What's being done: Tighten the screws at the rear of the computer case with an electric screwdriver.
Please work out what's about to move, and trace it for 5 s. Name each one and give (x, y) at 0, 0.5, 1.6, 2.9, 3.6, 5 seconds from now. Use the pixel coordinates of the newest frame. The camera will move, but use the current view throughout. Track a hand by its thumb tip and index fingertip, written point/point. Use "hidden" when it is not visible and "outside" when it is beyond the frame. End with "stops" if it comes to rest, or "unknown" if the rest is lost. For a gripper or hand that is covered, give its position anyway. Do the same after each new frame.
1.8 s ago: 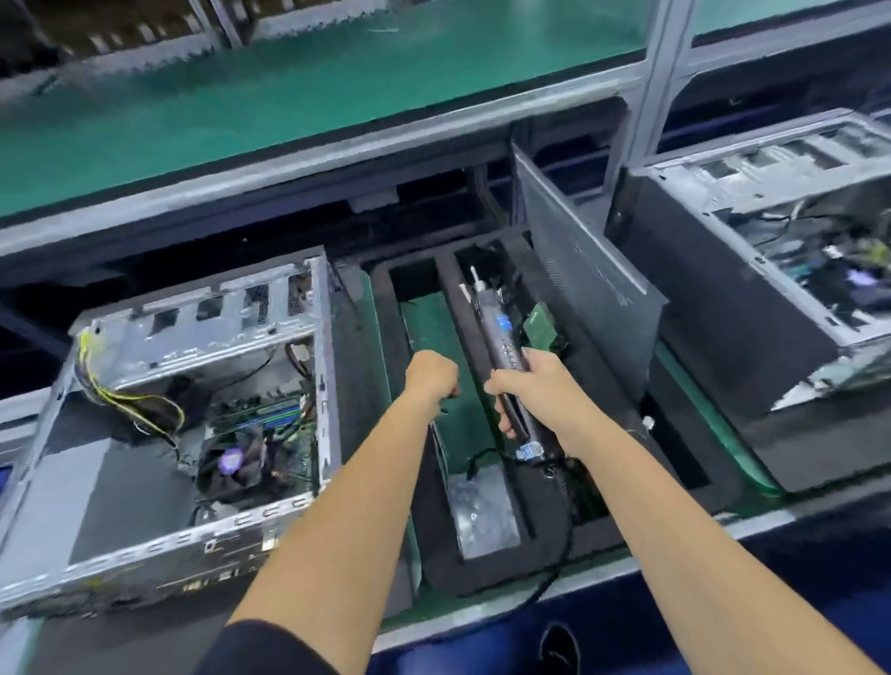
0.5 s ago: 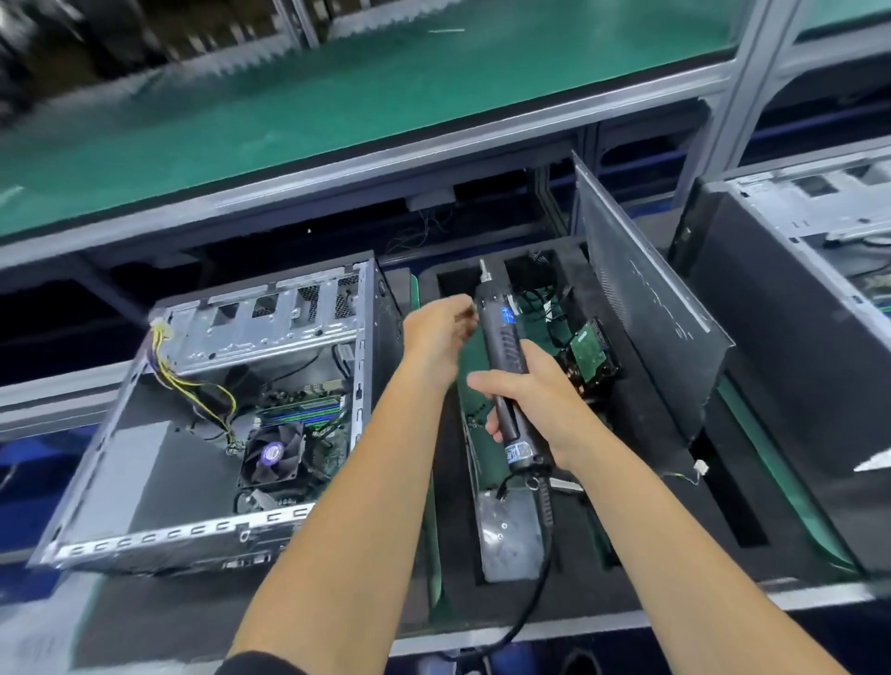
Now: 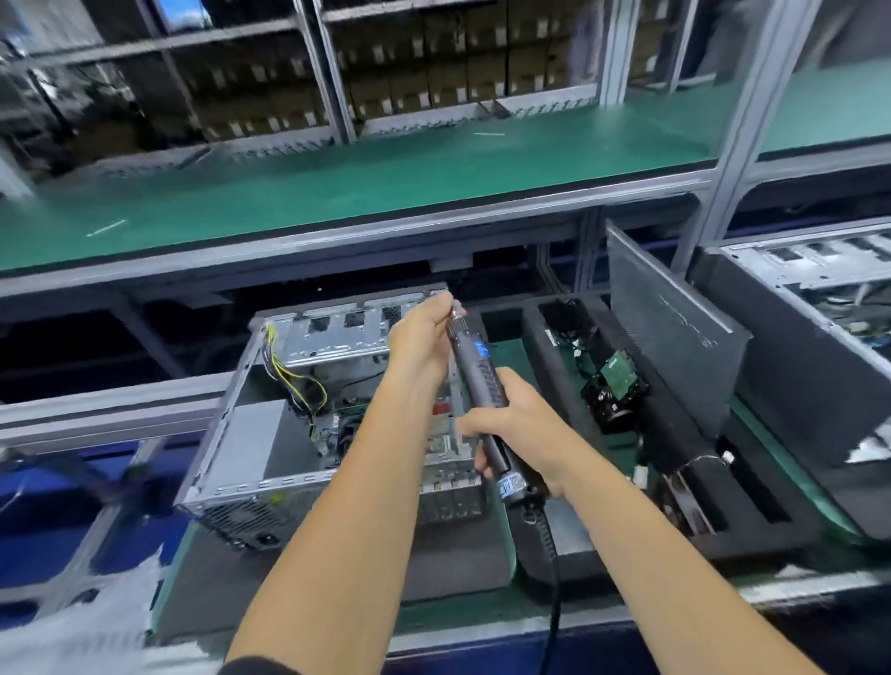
black electric screwdriver: (489, 406) (274, 557) outside outside outside outside
left hand: (453, 300)/(458, 304) (286, 398)/(295, 394) (260, 540)/(255, 547) (218, 550)/(224, 550) (227, 560)/(231, 562) (230, 562)/(234, 564)
right hand: (455, 425)/(463, 389) (224, 592)/(250, 533) outside outside/(202, 668) outside outside/(226, 661)

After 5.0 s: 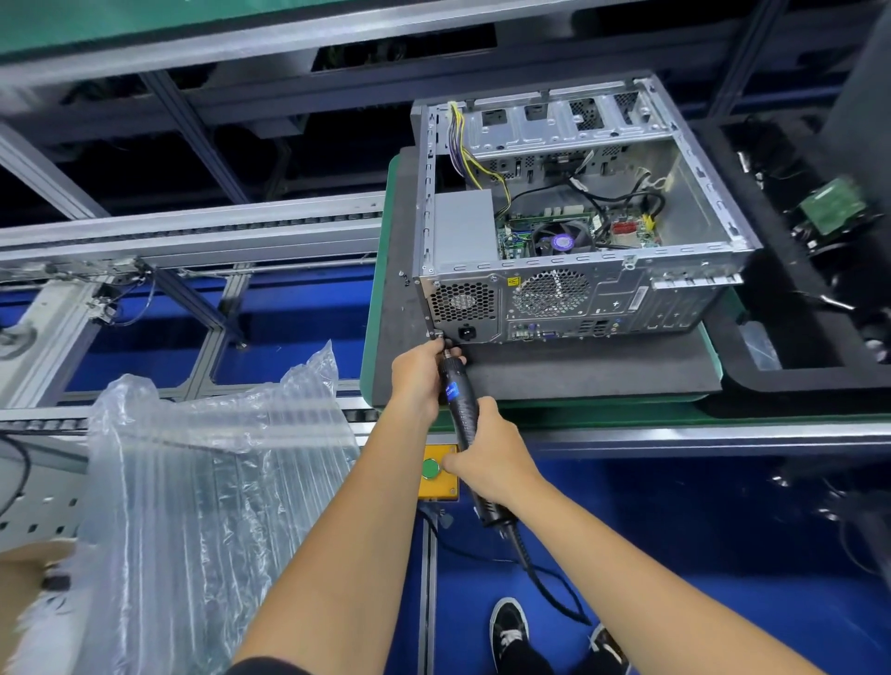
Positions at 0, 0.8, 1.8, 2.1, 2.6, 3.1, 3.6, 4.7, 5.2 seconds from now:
black electric screwdriver: (471, 434) (625, 271) (843, 218) (808, 232) (801, 236) (844, 210) (866, 190) (617, 373) (616, 422)
left hand: (446, 343)/(452, 344) (593, 70)/(618, 54) (721, 229)/(727, 228) (702, 249)/(702, 253) (699, 254)/(697, 257) (755, 170)/(770, 173) (794, 80)/(812, 85) (542, 194)/(551, 209) (542, 250)/(543, 259)
right hand: (439, 460)/(463, 418) (569, 276)/(588, 249) (826, 208)/(824, 214) (792, 225)/(790, 229) (784, 229)/(785, 228) (819, 204)/(818, 208) (840, 185)/(840, 182) (572, 377)/(577, 348) (575, 420)/(577, 388)

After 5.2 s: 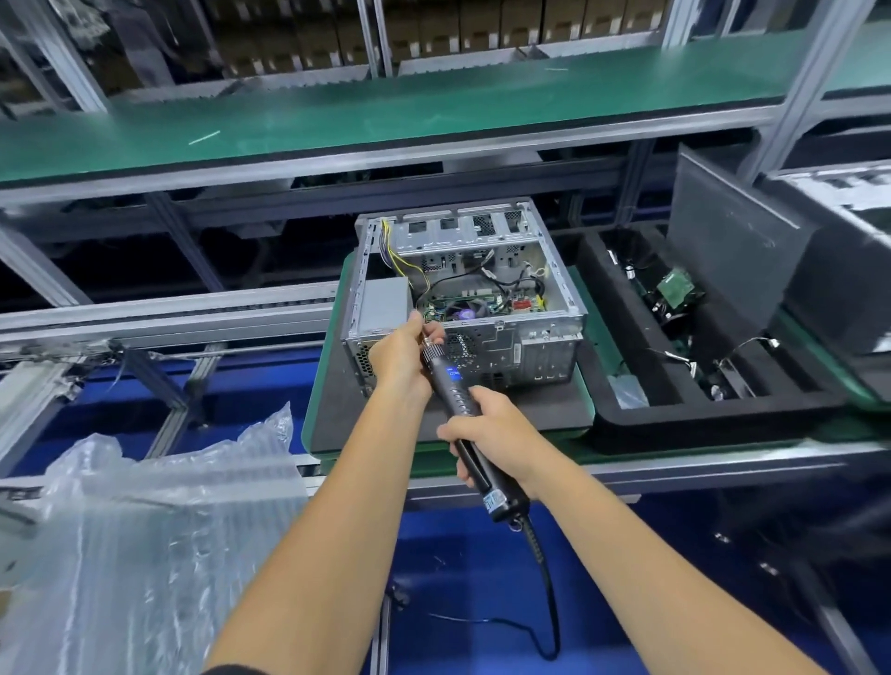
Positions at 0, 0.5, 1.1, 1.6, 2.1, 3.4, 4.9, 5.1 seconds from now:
black electric screwdriver: (471, 431) (453, 464) (437, 483) (438, 477) (435, 473) (435, 469) (461, 477) (469, 467)
left hand: (425, 315)/(428, 322) (415, 363)/(417, 372) (408, 405)/(414, 403) (413, 401)/(419, 410) (411, 399)/(416, 404) (409, 397)/(416, 401) (414, 395)/(410, 403) (414, 390)/(412, 403)
right hand: (438, 429)/(445, 409) (426, 471)/(439, 453) (398, 495)/(422, 472) (409, 492)/(426, 466) (407, 486)/(424, 461) (404, 482)/(422, 457) (433, 492)/(444, 463) (443, 483)/(450, 452)

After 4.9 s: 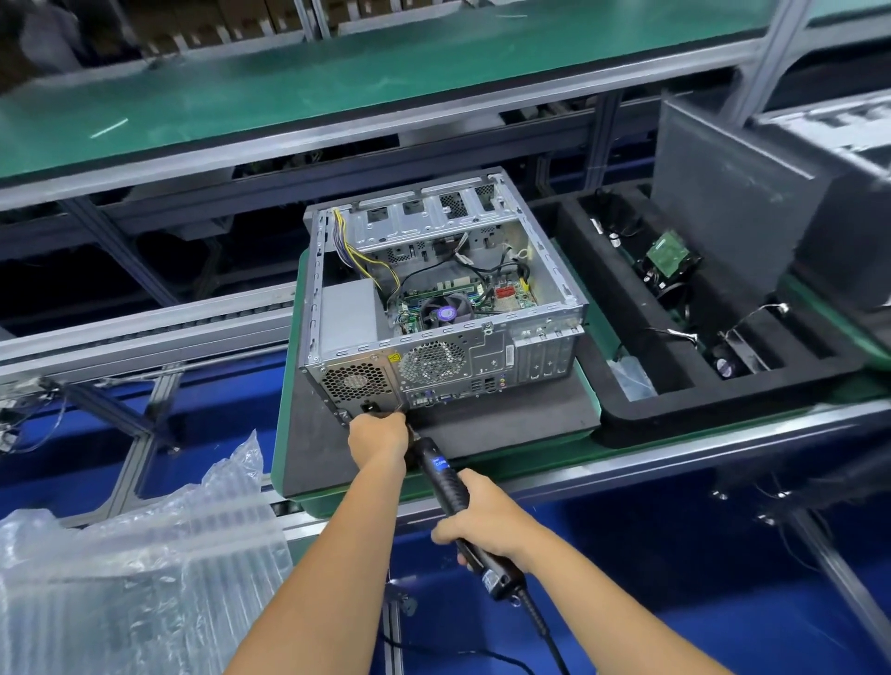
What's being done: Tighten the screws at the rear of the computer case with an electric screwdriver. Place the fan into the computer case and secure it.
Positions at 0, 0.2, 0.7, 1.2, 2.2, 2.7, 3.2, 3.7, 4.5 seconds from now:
black electric screwdriver: (464, 512) (472, 503) (455, 369) (668, 244) (727, 220) (727, 221) (749, 146) (662, 111) (454, 217)
black square case fan: (732, 359) (732, 359) (732, 359) (732, 359) (732, 359) (699, 295) (664, 229) (568, 155) (412, 219)
left hand: (397, 413)/(394, 425) (396, 410)/(396, 425) (373, 241)/(396, 262) (594, 183)/(621, 195) (725, 308)/(700, 323) unknown
right hand: (432, 537)/(441, 496) (444, 529)/(447, 485) (415, 387)/(415, 335) (646, 257)/(652, 240) (711, 222)/(718, 216) (707, 221)/(712, 216) (724, 146)/(731, 144) (632, 116)/(645, 105) (401, 220)/(433, 207)

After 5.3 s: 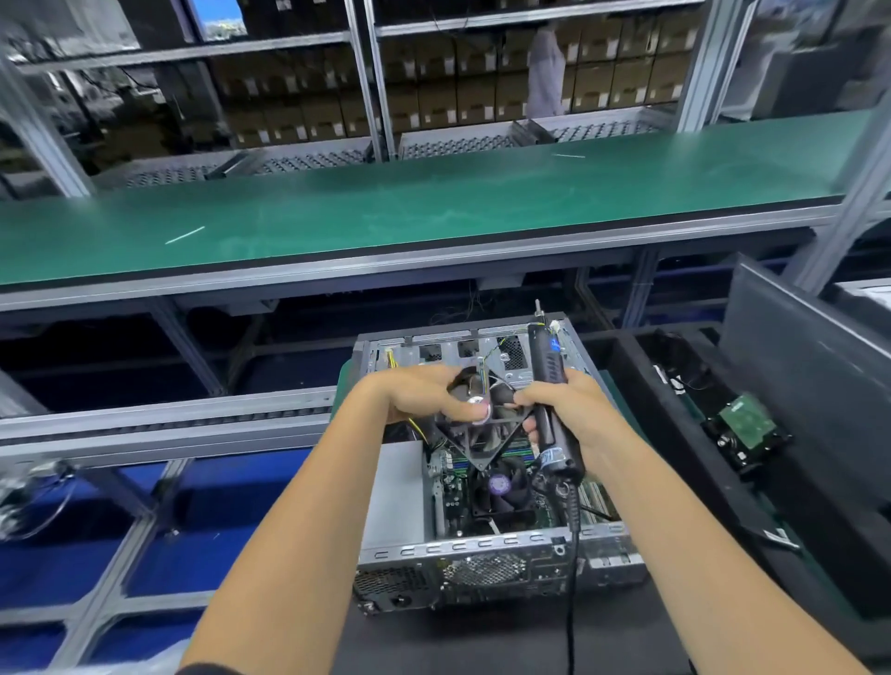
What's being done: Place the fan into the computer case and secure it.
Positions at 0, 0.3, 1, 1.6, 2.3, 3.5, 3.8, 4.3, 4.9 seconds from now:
black electric screwdriver: (554, 397) (595, 401) (567, 441) (576, 442) (677, 427) (756, 468) (748, 468) (753, 464) (764, 463)
black square case fan: (483, 415) (489, 446) (485, 524) (501, 522) (516, 524) stops
left hand: (488, 406)/(486, 391) (498, 434)/(474, 426) (497, 531)/(489, 530) (521, 508)/(503, 508) (635, 410)/(623, 423) (685, 520)/(676, 510) (672, 524)/(668, 519) (666, 489)/(659, 489) (643, 468)/(646, 469)
right hand: (513, 403)/(530, 391) (560, 384)/(574, 393) (537, 428)/(546, 431) (546, 430)/(555, 433) (644, 416)/(652, 417) (737, 468)/(741, 460) (729, 466)/(736, 459) (731, 462)/(740, 456) (745, 461)/(748, 456)

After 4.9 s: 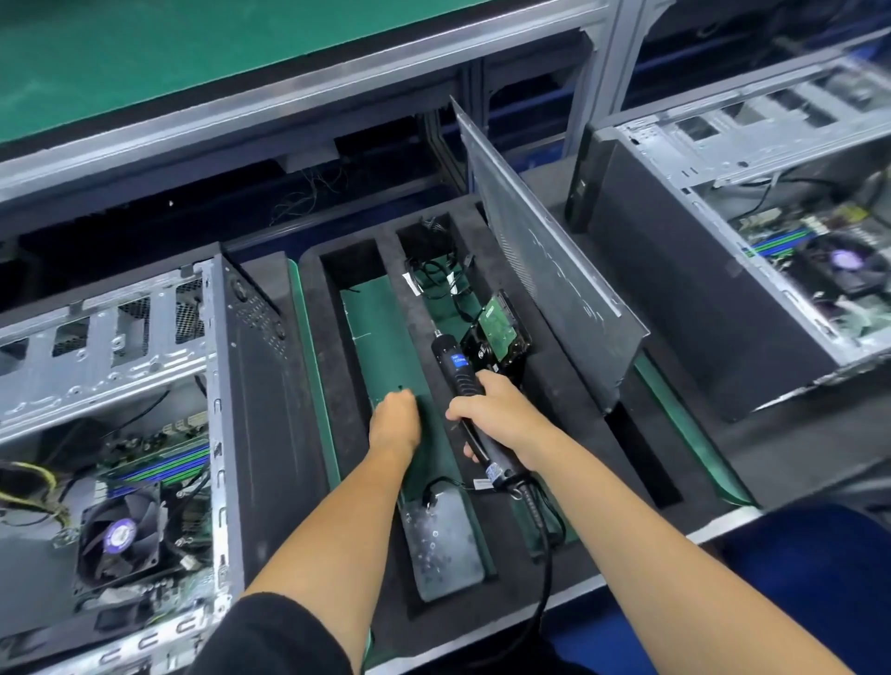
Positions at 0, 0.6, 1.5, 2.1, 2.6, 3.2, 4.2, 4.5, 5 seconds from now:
black electric screwdriver: (473, 406) (456, 415) (448, 418) stops
clear lidded screw box: (441, 543) (441, 543) (439, 551) (430, 552) (438, 582) stops
left hand: (390, 412)/(402, 406) (419, 462)/(418, 452) (429, 481)/(430, 472) (394, 474)/(396, 486) (416, 505)/(422, 494) (438, 538)/(442, 518) (461, 545)/(468, 519) (456, 539)/(455, 529) (449, 549)/(443, 539)
right hand: (449, 411)/(461, 398) (432, 420)/(446, 406) (425, 424)/(440, 409) stops

